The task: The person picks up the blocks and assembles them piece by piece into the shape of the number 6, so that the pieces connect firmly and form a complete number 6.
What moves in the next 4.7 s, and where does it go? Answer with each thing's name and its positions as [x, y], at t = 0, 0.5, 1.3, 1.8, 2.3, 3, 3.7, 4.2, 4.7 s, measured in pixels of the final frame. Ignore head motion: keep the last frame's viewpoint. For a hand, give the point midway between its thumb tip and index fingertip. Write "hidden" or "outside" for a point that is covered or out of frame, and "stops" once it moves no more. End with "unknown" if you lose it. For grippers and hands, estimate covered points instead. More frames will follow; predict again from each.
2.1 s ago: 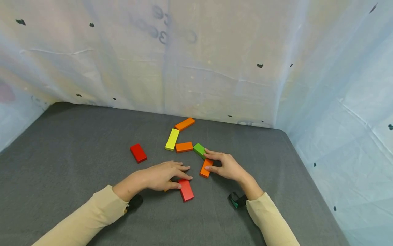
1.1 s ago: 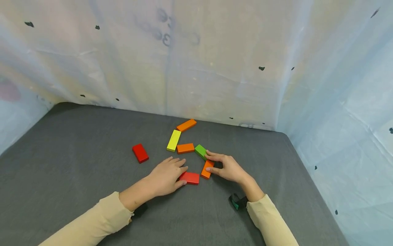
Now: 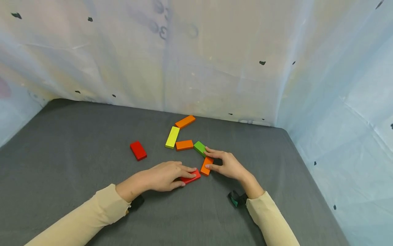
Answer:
golden yellow block: [164, 181] [164, 181] [164, 181] [164, 178] [164, 173] [166, 170] [167, 164] [168, 161] [169, 158]
left hand: [188, 181] [189, 180] [174, 175] [166, 171] [164, 168] [163, 170] [163, 167] [164, 164] [166, 162]

